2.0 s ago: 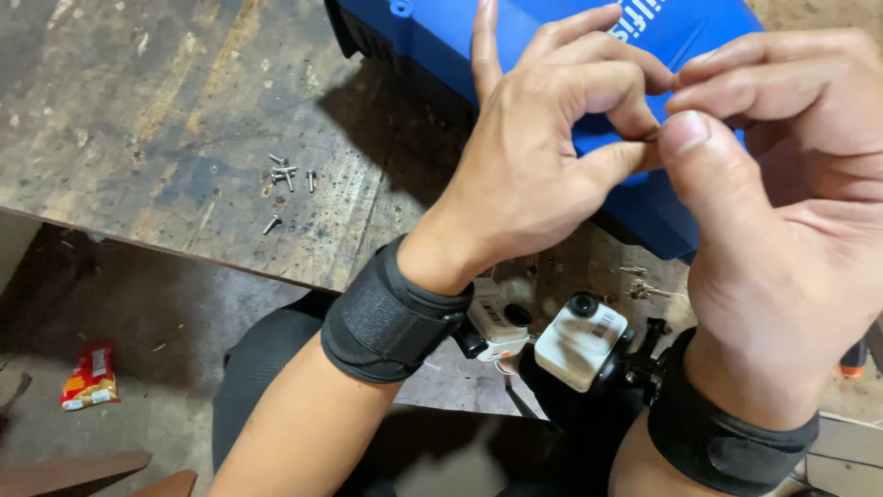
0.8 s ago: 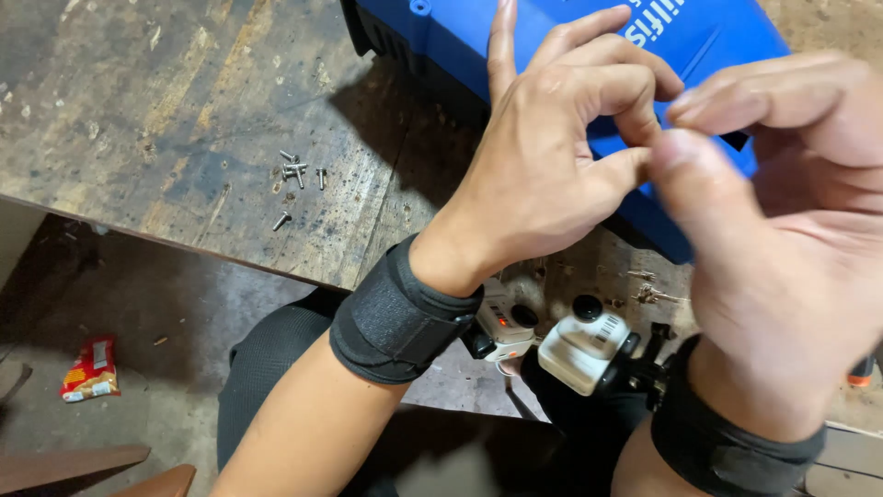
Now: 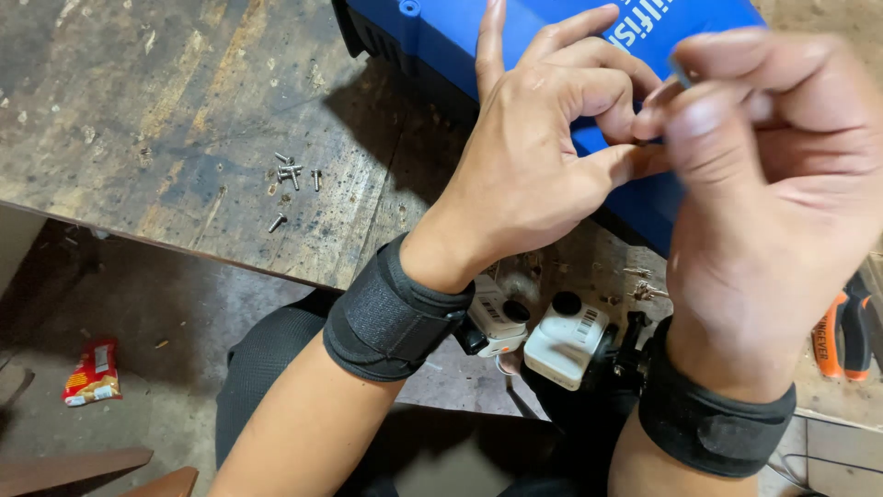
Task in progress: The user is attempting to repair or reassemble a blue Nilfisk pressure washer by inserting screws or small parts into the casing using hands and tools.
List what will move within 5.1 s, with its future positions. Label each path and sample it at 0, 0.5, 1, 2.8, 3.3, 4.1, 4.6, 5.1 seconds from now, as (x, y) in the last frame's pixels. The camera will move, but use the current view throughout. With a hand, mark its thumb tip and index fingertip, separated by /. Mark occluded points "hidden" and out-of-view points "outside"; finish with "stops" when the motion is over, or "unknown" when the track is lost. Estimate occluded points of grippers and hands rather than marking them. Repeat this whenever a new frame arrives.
blue Nilfisk pressure washer: (614, 55) (614, 55) (614, 55) (614, 55) (614, 55) (614, 55) (607, 20) outside
metal L-shaped hex key: (676, 83) (682, 101) (694, 86) hidden hidden outside outside outside
small silver screw: hidden hidden hidden hidden (423, 22) (312, 146) (278, 183) (278, 183)
left hand: (655, 163)/(603, 152) (652, 152)/(611, 152) (638, 152)/(615, 157) (642, 104)/(594, 119) (481, 13)/(395, 25) (263, 147)/(264, 133) (609, 236)/(714, 118) (621, 118)/outside
right hand: (682, 108)/(701, 106) (724, 118)/(731, 84) (726, 95)/(715, 126) unknown

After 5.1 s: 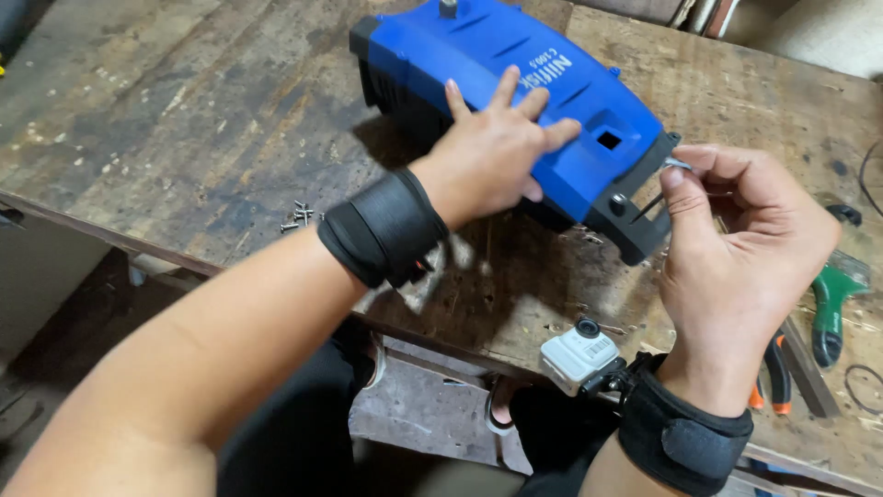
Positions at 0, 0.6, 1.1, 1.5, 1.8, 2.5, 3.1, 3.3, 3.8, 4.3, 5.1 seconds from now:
blue Nilfisk pressure washer: (513, 99) (504, 105) (518, 118) (525, 139) stops
metal L-shaped hex key: (657, 197) (594, 177) (567, 181) (564, 191) (565, 196) (566, 192) (567, 189) (567, 189) (617, 189) (617, 188) (594, 191)
left hand: (533, 193)/(581, 123) (500, 215)/(536, 137) (547, 213)/(558, 201) (552, 220)/(564, 213) (560, 218)/(565, 216) (563, 222)/(561, 221) (562, 221)/(557, 221) (564, 220)/(560, 219) (563, 224)/(559, 223) (564, 224)/(558, 223) (567, 222)/(568, 213)
right hand: (673, 165)/(685, 154) (593, 184)/(598, 173) (586, 192)/(577, 181) (577, 205)/(572, 196) (584, 213)/(577, 197) (577, 176)/(588, 185) (590, 162)/(576, 185) (591, 158)/(585, 170) (600, 191)/(613, 200) (593, 176)/(613, 203) (584, 201)/(589, 193)

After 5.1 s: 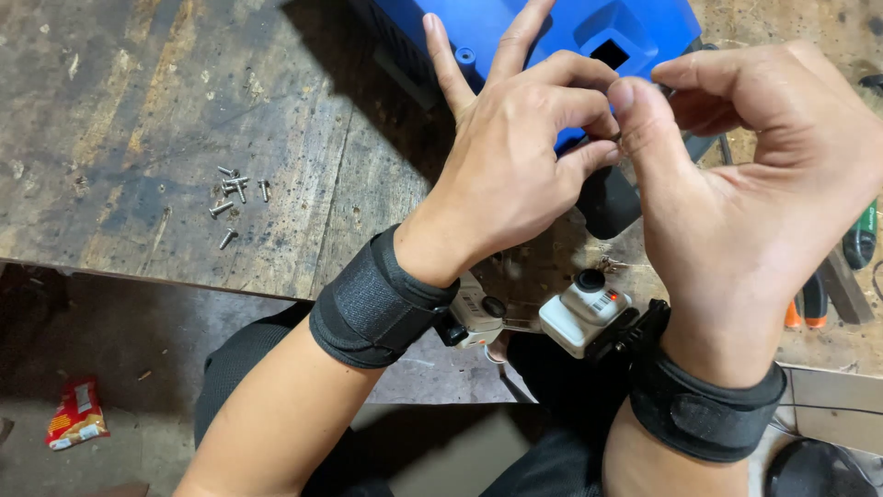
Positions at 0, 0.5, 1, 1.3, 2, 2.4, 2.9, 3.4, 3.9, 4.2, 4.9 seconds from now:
metal L-shaped hex key: (674, 104) (652, 110) (639, 119) (639, 116) (638, 109) (633, 117) (629, 123) (629, 107) (617, 94) (644, 101) (637, 102)
left hand: (610, 150)/(611, 137) (606, 153)/(606, 150) (607, 154)/(602, 152) (606, 147)/(612, 126) (613, 147)/(633, 127) (599, 151)/(606, 150) (612, 145)/(595, 146) (616, 148)/(597, 151) (610, 150)/(595, 138) (610, 149)/(619, 136) (617, 148)/(620, 133)
right hand: (652, 122)/(663, 108) (701, 48)/(676, 45) (669, 74)/(656, 81) (615, 94)/(651, 102) (680, 65)/(692, 61) (649, 66)/(637, 70) (636, 103)/(654, 86) (673, 71)/(713, 33) (632, 77)/(632, 86) (607, 109)/(633, 97) (677, 72)/(669, 82)

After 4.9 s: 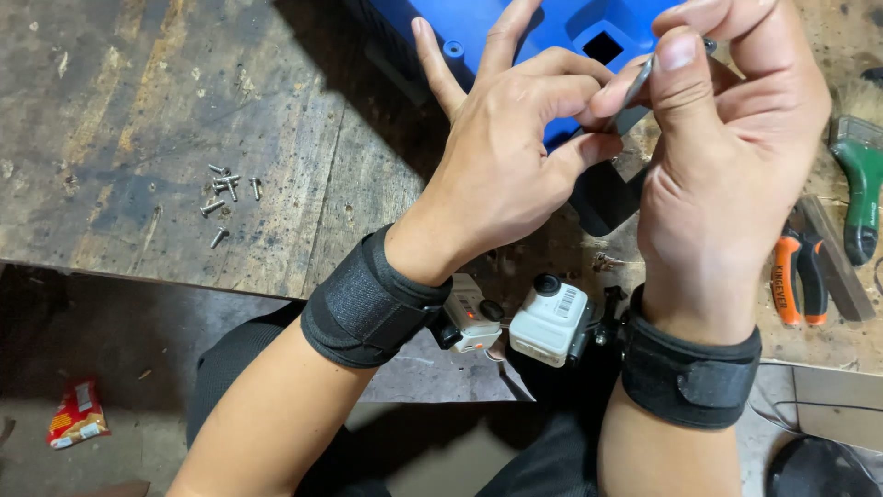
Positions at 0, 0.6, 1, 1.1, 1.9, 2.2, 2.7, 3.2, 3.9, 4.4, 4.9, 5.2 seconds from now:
metal L-shaped hex key: (632, 94) (623, 113) (618, 124) (616, 123) (580, 74) (605, 77) (644, 84) (672, 102) (683, 99) (680, 103) (681, 79) (669, 71)
small silver screw: hidden hidden hidden hidden hidden hidden hidden hidden (579, 125) (586, 123) (522, 46) (315, 32)
left hand: (613, 141)/(616, 126) (607, 146)/(611, 133) (607, 142)/(598, 142) (606, 142)/(598, 141) (596, 141)/(609, 112) (591, 154)/(593, 150) (591, 152)/(594, 149) (588, 145)/(588, 142) (591, 146)/(573, 131) (597, 140)/(575, 134) (543, 47)/(520, 37) (331, 33)/(314, 6)
right hand: (672, 62)/(664, 73) (639, 58)/(608, 104) (657, 96)/(656, 72) (660, 94)/(658, 60) (596, 64)/(593, 92) (628, 58)/(624, 76) (668, 29)/(661, 51) (696, 22)/(682, 45) (705, 25)/(689, 61) (695, 28)/(693, 47) (690, 42)/(693, 60) (689, 62)/(687, 72)

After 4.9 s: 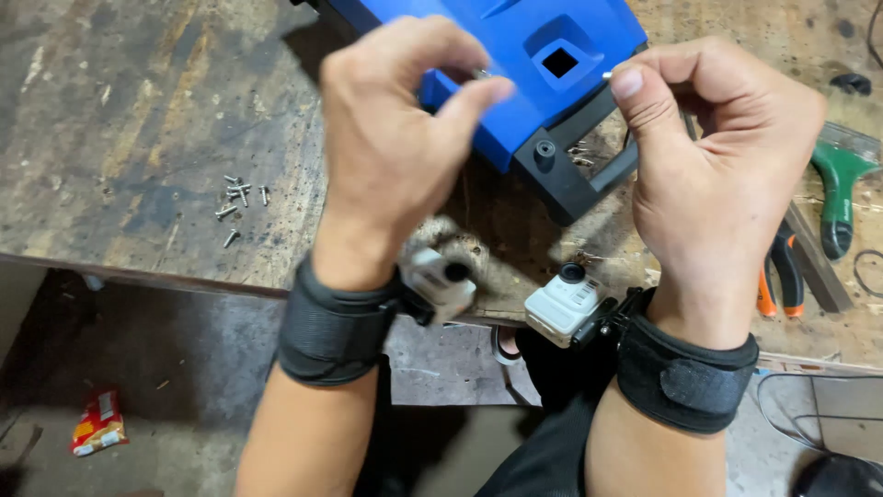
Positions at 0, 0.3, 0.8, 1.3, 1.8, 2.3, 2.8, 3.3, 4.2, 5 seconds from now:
blue Nilfisk pressure washer: (494, 19) (494, 19) (494, 19) (494, 19) (494, 19) (494, 19) (494, 19) (494, 19) (494, 19) outside
metal L-shaped hex key: (617, 97) (608, 90) (605, 96) (582, 116) (562, 132) (553, 129) (550, 135) (566, 146) (581, 104) (752, 57)
small silver screw: (481, 75) (311, 68) (307, 118) (303, 157) (300, 190) stops
left hand: (499, 75)/(480, 67) (326, 68)/(311, 47) (232, 173)/(232, 149) (382, 143)/(367, 89) (512, 190)/(537, 93) (511, 203)/(540, 102) (504, 190)/(534, 100) (509, 195)/(539, 103) (504, 201)/(533, 102) (453, 158)/(525, 42)
right hand: (620, 67)/(626, 81) (623, 82)/(623, 90) (612, 86)/(619, 91) (584, 140)/(584, 128) (581, 132)/(578, 105) (572, 129)/(568, 113) (566, 138)/(564, 125) (579, 143)/(575, 123) (595, 100)/(594, 88) (774, 79)/(784, 65)

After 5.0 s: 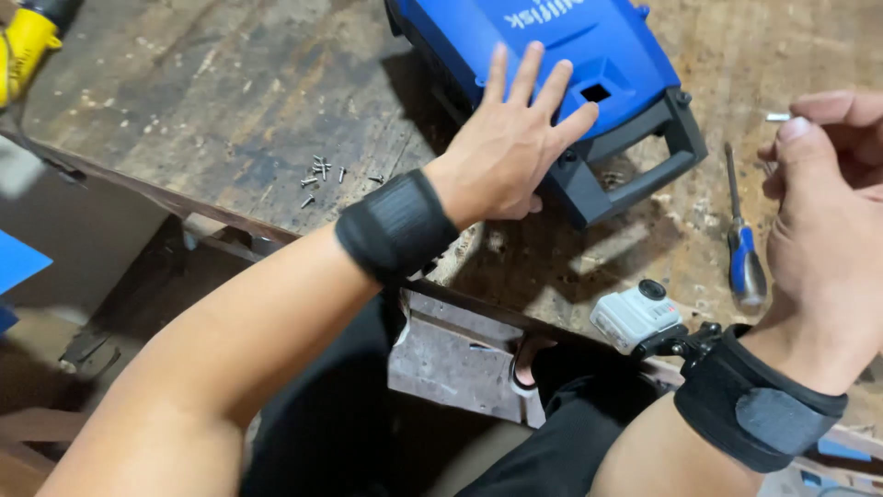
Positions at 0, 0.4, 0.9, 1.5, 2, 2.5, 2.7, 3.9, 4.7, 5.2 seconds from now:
blue Nilfisk pressure washer: (531, 48) (525, 49) (535, 44) (554, 55) stops
metal L-shaped hex key: (777, 120) (721, 141) (822, 149) (830, 145) (795, 143) (767, 152) (754, 158) (643, 65) (639, 81) (634, 84)
left hand: (524, 184)/(594, 100) (536, 212)/(594, 104) (653, 138)/(644, 79) (591, 93)/(586, 45) (329, 172)/(340, 162) (346, 173)/(355, 170) (353, 171)/(354, 162) (611, 96)/(627, 86) (615, 106)/(618, 90) (616, 99)/(626, 67)
right hand: (796, 138)/(803, 127) (734, 136)/(735, 131) (831, 167)/(825, 154) (834, 207)/(806, 204) (812, 152)/(810, 145) (784, 155)/(790, 145) (765, 157)/(768, 149) (697, 93)/(660, 54) (694, 108)/(662, 78) (690, 111)/(659, 82)

